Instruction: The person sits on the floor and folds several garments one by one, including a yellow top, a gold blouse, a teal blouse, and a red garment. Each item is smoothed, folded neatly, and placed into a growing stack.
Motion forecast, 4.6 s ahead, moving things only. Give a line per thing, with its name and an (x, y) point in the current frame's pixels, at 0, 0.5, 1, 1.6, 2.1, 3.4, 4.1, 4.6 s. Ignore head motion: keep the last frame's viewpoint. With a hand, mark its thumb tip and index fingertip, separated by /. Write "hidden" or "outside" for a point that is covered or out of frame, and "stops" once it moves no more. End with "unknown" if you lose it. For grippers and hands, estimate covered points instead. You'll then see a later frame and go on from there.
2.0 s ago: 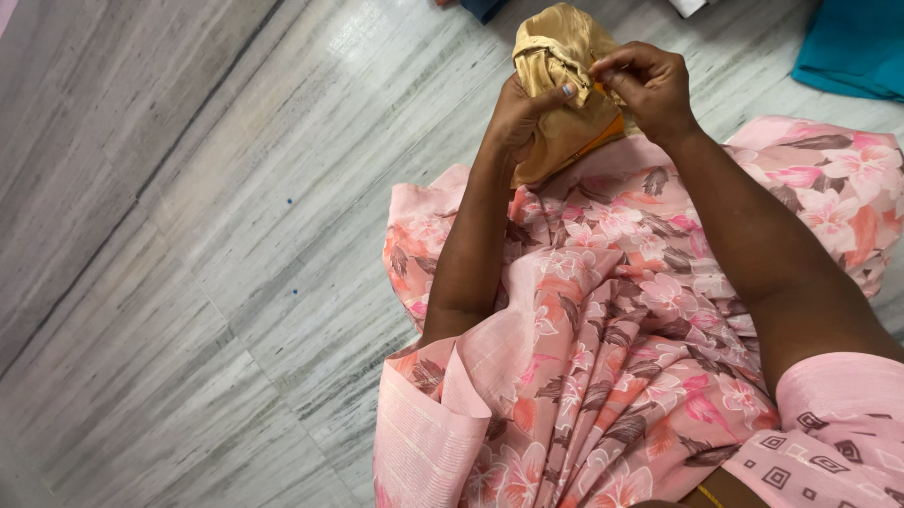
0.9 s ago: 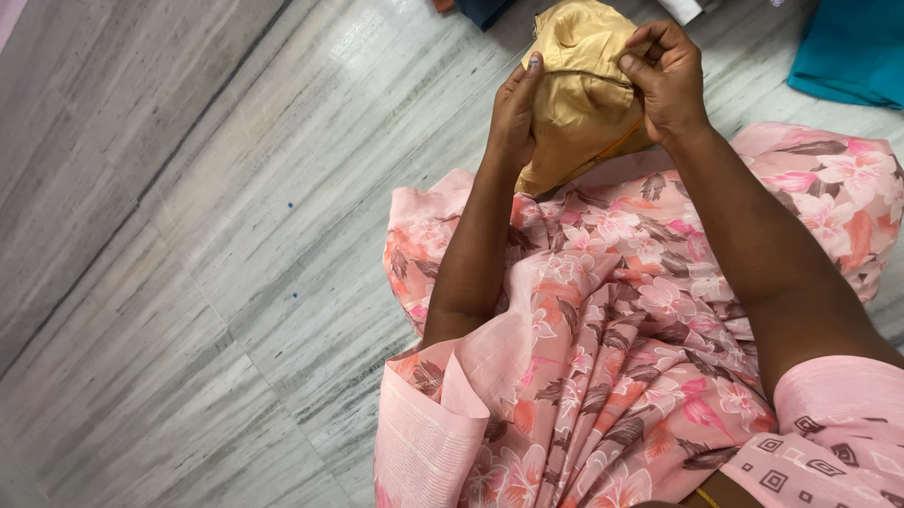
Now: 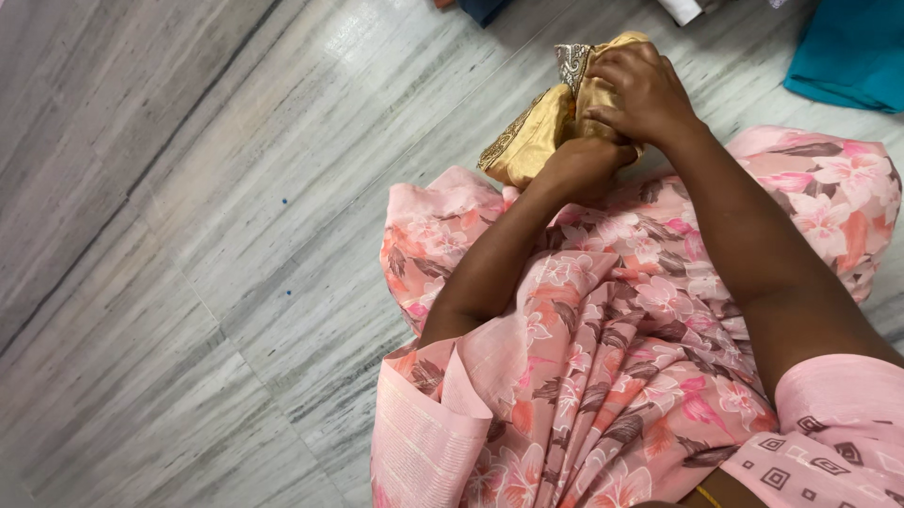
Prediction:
gold blouse with orange trim: (572, 116) (594, 133) (573, 143) (574, 143) (574, 147) (589, 59) (567, 26) (625, 124)
left hand: (618, 173)/(628, 161) (570, 138)/(559, 145) (491, 118)/(506, 73) (496, 90)/(486, 60) (503, 88)/(495, 60) (492, 91)/(490, 82) (468, 60)/(459, 53) (462, 87)/(453, 80)
right hand: (589, 117)/(591, 73) (664, 82)/(675, 31) (664, 109)/(655, 64) (637, 130)/(646, 89) (638, 107)/(636, 87) (597, 157)/(585, 133) (658, 84)/(651, 58) (742, 37)/(762, 13)

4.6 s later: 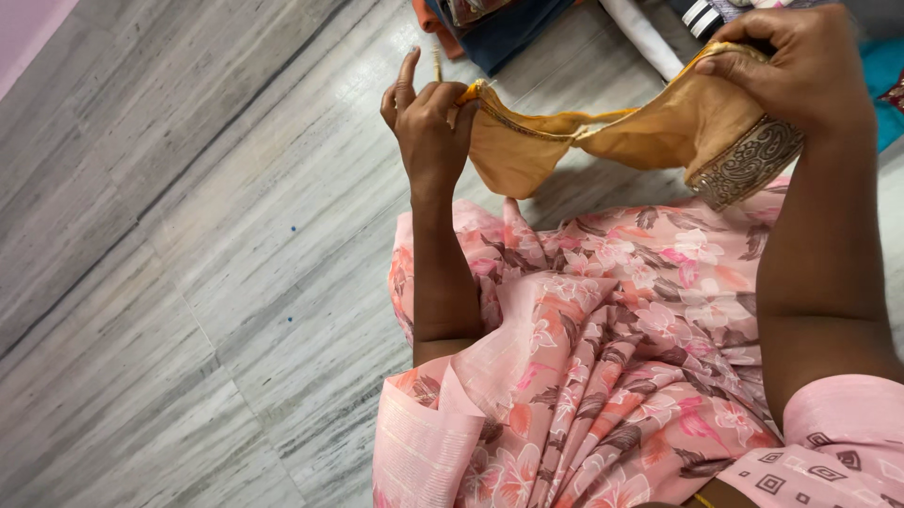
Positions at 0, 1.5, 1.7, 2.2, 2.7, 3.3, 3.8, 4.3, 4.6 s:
gold blouse with orange trim: (614, 135) (581, 119) (579, 117) (595, 127) (613, 134) (572, 124) (577, 128) (592, 112) (586, 125)
left hand: (473, 101)/(466, 94) (578, 108)/(572, 107) (586, 114)/(571, 109) (575, 129)/(577, 113) (565, 139)/(554, 90) (537, 78)/(530, 62) (555, 83)/(553, 65) (601, 127)/(581, 63) (577, 91)/(575, 73)
right hand: (710, 66)/(725, 47) (592, 113)/(593, 101) (603, 112)/(588, 98) (604, 126)/(601, 73) (634, 90)/(637, 71) (640, 99)/(647, 76) (626, 124)/(624, 81) (632, 97)/(615, 44) (625, 87)/(622, 33)

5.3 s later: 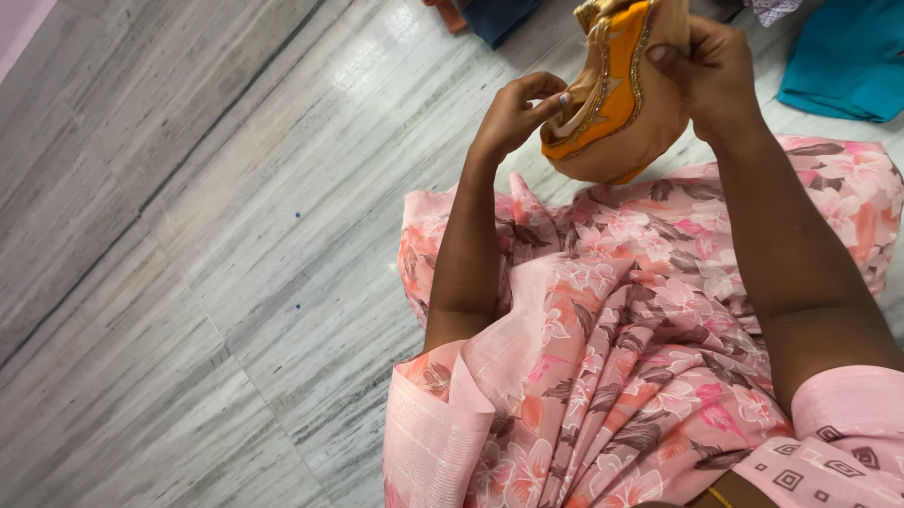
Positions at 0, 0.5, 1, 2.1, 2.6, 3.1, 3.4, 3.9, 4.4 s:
gold blouse with orange trim: (630, 99) (642, 91) (603, 37) (601, 97) (600, 114) (593, 126) stops
left hand: (571, 103)/(567, 91) (572, 145)/(559, 117) (520, 82)/(523, 62) (574, 146)/(573, 99) (573, 147)/(567, 106) (569, 145)/(562, 125) (567, 146)/(565, 121) (567, 137)/(566, 118) (556, 123)/(560, 108)
right hand: (649, 54)/(643, 43) (672, 40)/(666, 27) (645, 40)/(649, 28) (615, 115)/(609, 114) (607, 120)/(600, 116) (618, 138)/(628, 139) (568, 172)/(588, 136) (552, 188)/(588, 143) (580, 162)/(589, 150)

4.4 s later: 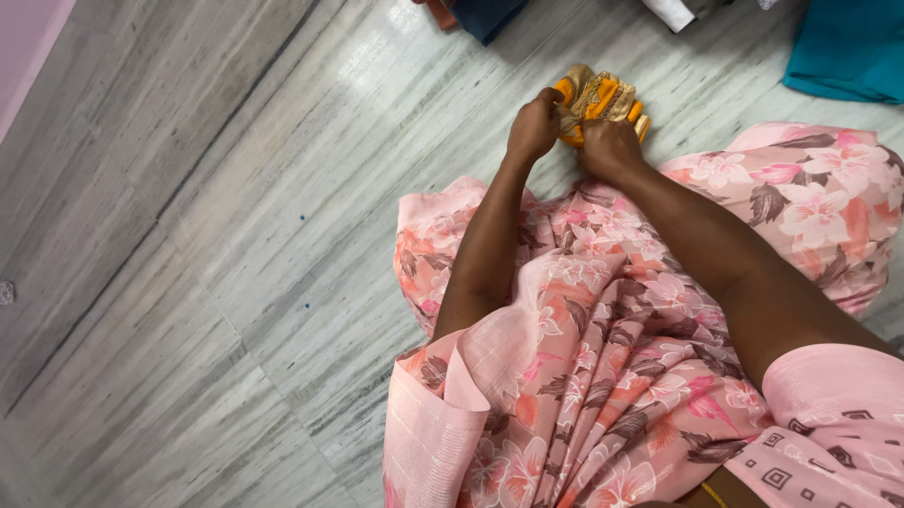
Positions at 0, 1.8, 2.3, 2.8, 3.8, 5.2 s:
teal blouse with red trim: (849, 51) (849, 51) (849, 51) (849, 51) (849, 51) (605, 81)
left hand: (554, 109)/(558, 94) (527, 50)/(514, 34) (531, 56)/(516, 40) (534, 63)/(517, 45) (535, 82)/(519, 61) (581, 113)/(552, 60)

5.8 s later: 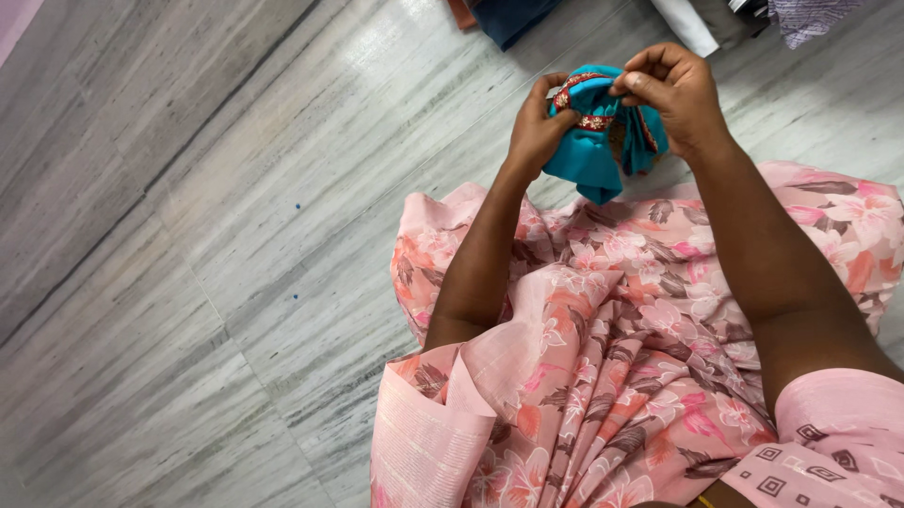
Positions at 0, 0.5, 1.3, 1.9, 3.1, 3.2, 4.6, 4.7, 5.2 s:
teal blouse with red trim: (600, 133) (574, 112) (558, 111) (556, 101) (604, 87) (601, 114) (593, 87) (594, 101) (596, 99)
left hand: (574, 115)/(563, 76) (535, 94)/(522, 80) (547, 117)/(543, 105) (492, 104)/(495, 91) (488, 70)/(487, 48) (523, 84)/(528, 72) (568, 95)/(559, 93) (582, 102)/(573, 100) (587, 102)/(578, 103)
right hand: (628, 78)/(630, 70) (614, 125)/(623, 81) (598, 122)/(585, 115) (638, 107)/(627, 76) (748, 30)/(747, 15) (682, 74)/(676, 67) (627, 82)/(637, 77) (605, 96)/(613, 90) (602, 105)/(604, 95)

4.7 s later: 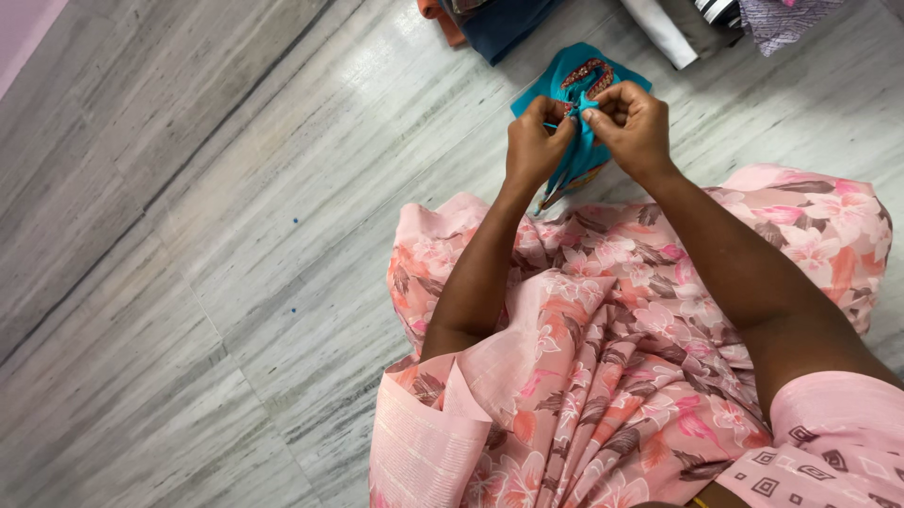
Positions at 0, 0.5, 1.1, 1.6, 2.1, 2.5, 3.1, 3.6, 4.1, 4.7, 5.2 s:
teal blouse with red trim: (581, 113) (583, 111) (583, 108) (591, 126) (641, 127) (630, 129) (574, 148) (574, 133) (592, 125) (595, 125) (578, 140)
left hand: (568, 114)/(560, 112) (574, 114)/(565, 115) (577, 127)/(569, 115) (581, 138)/(576, 100) (592, 147)/(599, 98) (588, 154)/(582, 132) (518, 101)/(502, 99) (533, 98)/(523, 75) (595, 137)/(571, 82) (574, 115)/(566, 95) (551, 99)/(535, 72)
right hand: (590, 108)/(598, 102) (588, 116)/(589, 106) (588, 117)/(590, 110) (598, 117)/(600, 94) (663, 73)/(679, 59) (654, 87)/(665, 71) (629, 136)/(606, 128) (612, 128)/(603, 79) (619, 117)/(607, 57) (614, 143)/(646, 38) (611, 152)/(613, 80)

